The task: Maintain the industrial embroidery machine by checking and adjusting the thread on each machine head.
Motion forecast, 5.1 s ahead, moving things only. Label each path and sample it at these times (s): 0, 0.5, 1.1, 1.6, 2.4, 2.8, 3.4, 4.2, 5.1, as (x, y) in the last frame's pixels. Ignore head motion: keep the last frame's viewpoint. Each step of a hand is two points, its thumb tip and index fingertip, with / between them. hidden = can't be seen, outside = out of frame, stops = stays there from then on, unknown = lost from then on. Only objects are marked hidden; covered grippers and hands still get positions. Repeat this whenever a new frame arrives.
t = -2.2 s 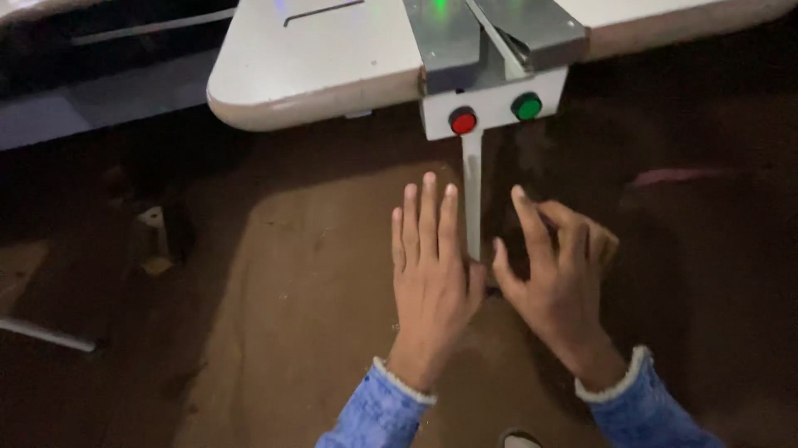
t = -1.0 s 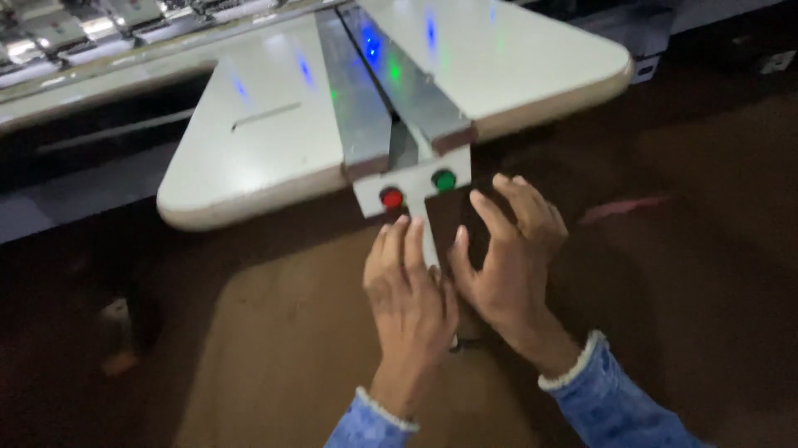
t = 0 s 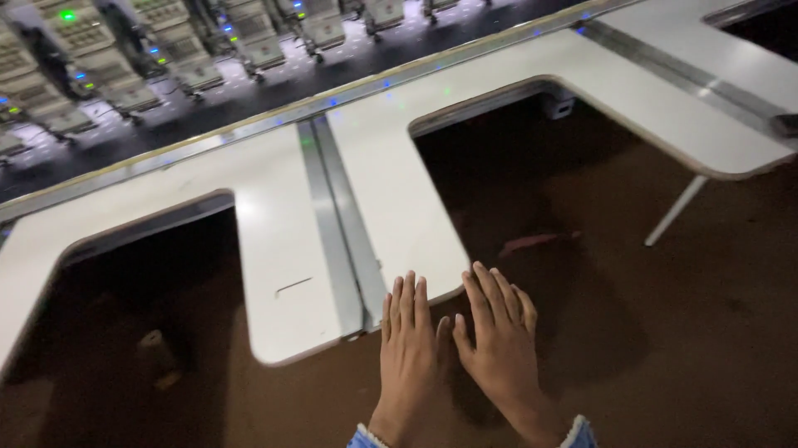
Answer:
left hand: (448, 318)/(421, 280) (573, 237)/(556, 202) (634, 101)/(616, 78) (651, 58)/(641, 42) (601, 79)/(592, 50) (537, 52)/(526, 40) outside outside outside
right hand: (461, 316)/(465, 275) (589, 231)/(604, 196) (643, 100)/(657, 68) (660, 60)/(670, 32) (617, 64)/(610, 48) (539, 56)/(535, 41) outside outside outside

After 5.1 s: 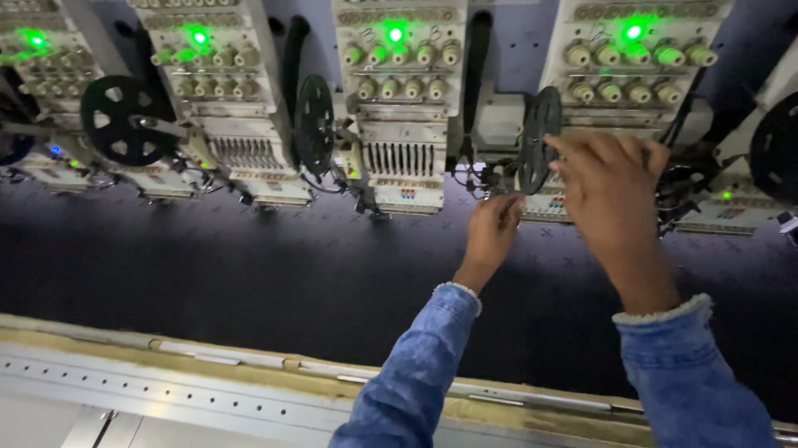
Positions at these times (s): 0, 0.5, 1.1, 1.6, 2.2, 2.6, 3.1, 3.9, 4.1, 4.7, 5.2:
left hand: (521, 203)/(525, 201) (339, 209)/(344, 201) (405, 186)/(400, 182) (475, 257)/(480, 257) (728, 226)/(727, 215) (740, 206)/(738, 200) (769, 252)/(760, 250) outside outside outside unknown
right hand: (575, 171)/(548, 142) (428, 200)/(423, 187) (388, 162)/(382, 135) (493, 264)/(495, 243) outside outside outside outside outside unknown

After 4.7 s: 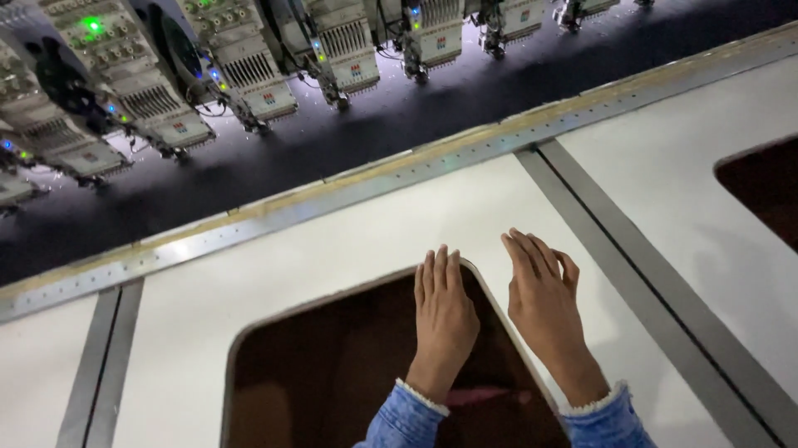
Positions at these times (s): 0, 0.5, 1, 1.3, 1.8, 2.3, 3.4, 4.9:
left hand: (460, 302)/(455, 255) (569, 405)/(562, 351) outside outside outside outside outside outside
right hand: (519, 272)/(503, 239) (639, 377)/(625, 339) outside outside outside outside outside outside

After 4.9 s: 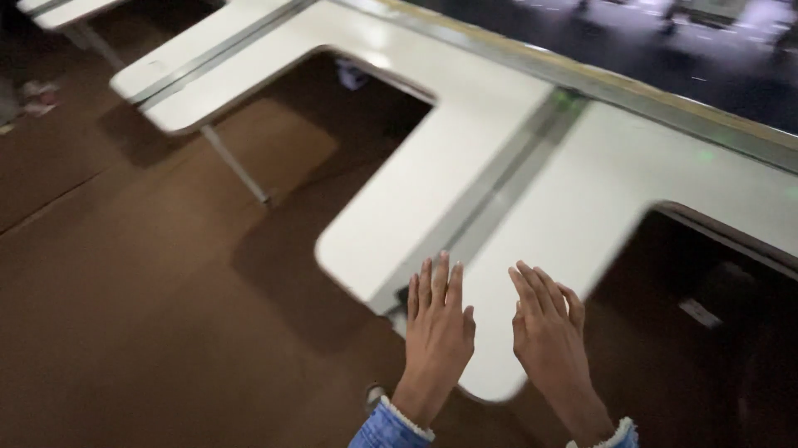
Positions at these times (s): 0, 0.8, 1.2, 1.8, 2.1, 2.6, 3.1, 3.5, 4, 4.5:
left hand: (469, 307)/(459, 265) outside/(538, 415) outside outside outside outside (481, 306)/(456, 277) (367, 171)/(348, 146) (317, 54)/(305, 34) outside
right hand: (522, 309)/(512, 271) (621, 442)/(611, 399) outside outside outside outside (504, 286)/(490, 249) (387, 168)/(376, 138) (321, 54)/(321, 34) outside

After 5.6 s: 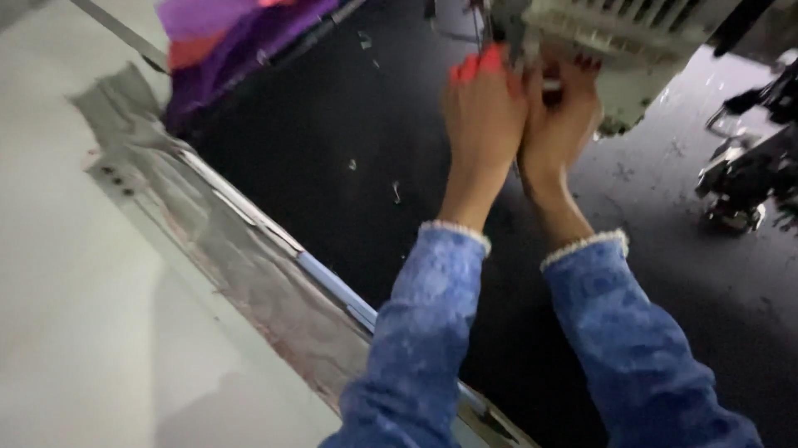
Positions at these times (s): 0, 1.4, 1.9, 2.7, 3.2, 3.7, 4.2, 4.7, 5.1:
thin embroidery thread: hidden (490, 97) (500, 111) (500, 92) (507, 83) (520, 88) (523, 95) (517, 97) (510, 126)
left hand: (513, 72)/(511, 53) (488, 118)/(491, 119) (508, 97)/(508, 94) (490, 89)/(491, 87) (499, 83)/(503, 98) (507, 103)/(513, 108) (512, 111)/(519, 108) (515, 102)/(509, 106) (492, 152)/(496, 157)
right hand: (534, 64)/(535, 57) (497, 170)/(483, 88) (491, 122)/(489, 125) (508, 87)/(505, 96) (522, 70)/(522, 78) (539, 67)/(540, 65) (535, 76)/(530, 73) (530, 90)/(525, 88) (526, 105)/(528, 117)

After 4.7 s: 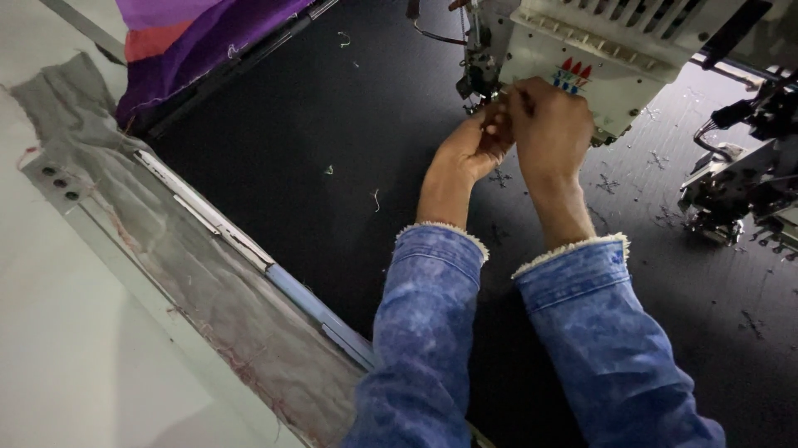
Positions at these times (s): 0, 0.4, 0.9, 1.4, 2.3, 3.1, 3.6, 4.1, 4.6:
thin embroidery thread: (504, 100) (497, 128) (502, 129) (480, 139) (476, 126) (460, 167) (475, 126) (467, 124) (474, 128)
left hand: (501, 104)/(495, 108) (478, 155)/(482, 161) (501, 118)/(507, 126) (480, 134)/(484, 144) (460, 122)/(467, 123) (480, 158)/(473, 159) (477, 112)/(466, 123) (452, 112)/(455, 109) (472, 116)/(471, 138)
right hand: (518, 92)/(513, 90) (515, 107)/(516, 120) (511, 182)/(499, 184) (472, 153)/(469, 152) (486, 132)/(481, 130) (451, 176)/(454, 177) (481, 138)/(473, 135) stops

